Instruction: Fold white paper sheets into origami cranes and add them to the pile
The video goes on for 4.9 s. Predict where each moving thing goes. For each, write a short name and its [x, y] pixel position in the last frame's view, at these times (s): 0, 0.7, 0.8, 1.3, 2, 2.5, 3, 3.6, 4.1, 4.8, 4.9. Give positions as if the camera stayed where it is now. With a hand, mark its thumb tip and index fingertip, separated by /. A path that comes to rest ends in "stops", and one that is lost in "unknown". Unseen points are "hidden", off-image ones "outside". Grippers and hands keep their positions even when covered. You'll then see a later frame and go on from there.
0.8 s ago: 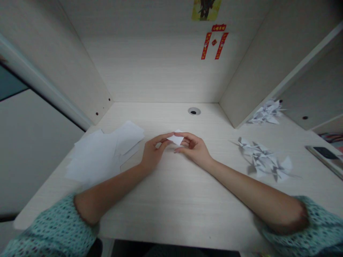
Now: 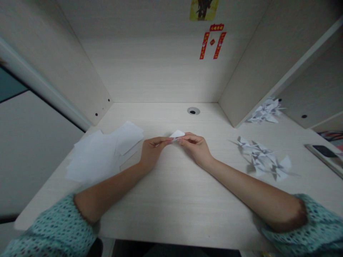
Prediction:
partly folded white origami paper: [177, 136] [177, 135] [176, 134] [177, 134] [177, 134] [176, 135] [176, 135] [177, 136] [177, 137] [178, 141] [178, 143]
left hand: [171, 141]/[172, 139] [172, 140]/[170, 133] [171, 140]/[169, 133] [171, 139]/[169, 133] [172, 140]/[171, 133] [174, 141]/[173, 134] [174, 141]/[173, 135] [174, 141]/[173, 135] [175, 141]/[173, 135] [177, 145]/[175, 137] [176, 145]/[176, 139]
right hand: [178, 141]/[178, 140] [178, 140]/[178, 138] [178, 141]/[178, 138] [178, 140]/[178, 138] [179, 139]/[179, 138] [178, 140]/[178, 139] [178, 139]/[179, 139] [178, 142]/[186, 138] [179, 140]/[189, 138] [178, 138]/[177, 137] [178, 138]/[177, 141]

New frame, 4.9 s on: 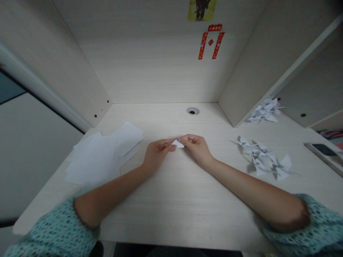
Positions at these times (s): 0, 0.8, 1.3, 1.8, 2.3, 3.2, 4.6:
partly folded white origami paper: [178, 143] [179, 144] [179, 145] [174, 139] [172, 140] [171, 141] [169, 138]
left hand: [176, 145]/[176, 140] [178, 146]/[175, 150] [177, 145]/[175, 149] [175, 144]/[174, 148] [173, 141]/[176, 148] [169, 138]/[175, 145] [174, 142]/[169, 129]

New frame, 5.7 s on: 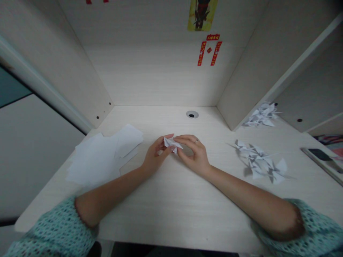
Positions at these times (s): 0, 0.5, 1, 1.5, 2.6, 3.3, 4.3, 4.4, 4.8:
left hand: [174, 147]/[173, 136] [177, 150]/[176, 140] [177, 150]/[178, 144] [180, 149]/[176, 131] [176, 148]/[173, 134] stops
right hand: [178, 148]/[174, 141] [182, 143]/[179, 144] [184, 144]/[181, 144] [188, 144]/[183, 143] [181, 152]/[180, 139] [182, 153]/[177, 145] [184, 150]/[179, 143] stops

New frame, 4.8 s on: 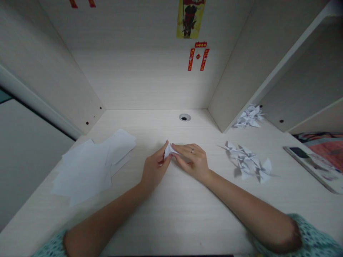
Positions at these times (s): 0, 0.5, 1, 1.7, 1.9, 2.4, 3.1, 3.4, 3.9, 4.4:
left hand: [172, 156]/[167, 141] [172, 154]/[168, 141] [166, 150]/[163, 139] [169, 156]/[171, 145] [170, 155]/[172, 145] [169, 154]/[172, 147] [171, 158]/[173, 153] [171, 158]/[173, 155] [173, 160]/[174, 153] [173, 156]/[173, 147]

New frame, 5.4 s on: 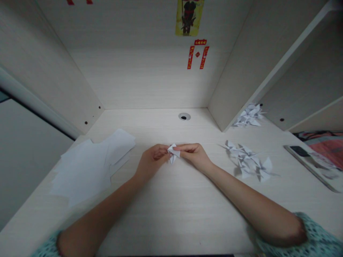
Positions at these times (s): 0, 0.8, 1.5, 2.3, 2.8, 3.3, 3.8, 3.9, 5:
partly folded white origami paper: [173, 153] [173, 153] [173, 157] [170, 155] [169, 158] [169, 158] [169, 159] [169, 159] [164, 152]
left hand: [173, 155]/[172, 151] [173, 155]/[170, 157] [173, 153]/[172, 157] [170, 150]/[171, 154] [172, 152]/[172, 153] [168, 149]/[170, 150] [165, 146]/[169, 149] [164, 145]/[168, 149] [156, 141]/[161, 145]
right hand: [176, 154]/[174, 149] [175, 152]/[176, 148] [173, 154]/[170, 150] [170, 156]/[176, 166] [168, 160]/[172, 169] [168, 162]/[172, 170] [168, 162]/[171, 170] [168, 162]/[171, 170] [169, 161]/[164, 157]

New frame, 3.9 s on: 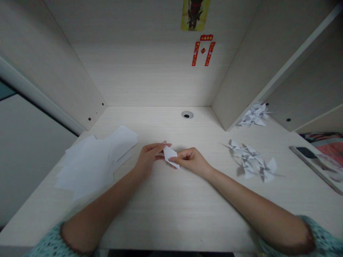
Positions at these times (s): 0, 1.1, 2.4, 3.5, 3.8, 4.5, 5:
partly folded white origami paper: [171, 156] [167, 149] [169, 143] [170, 143] [169, 144] stops
left hand: [167, 143]/[171, 147] [159, 139]/[163, 143] unknown
right hand: [170, 160]/[173, 168] [171, 159]/[167, 155] [176, 153]/[173, 147] [175, 154]/[173, 141] [176, 153]/[172, 142] [180, 149]/[174, 148] [178, 156]/[167, 158]

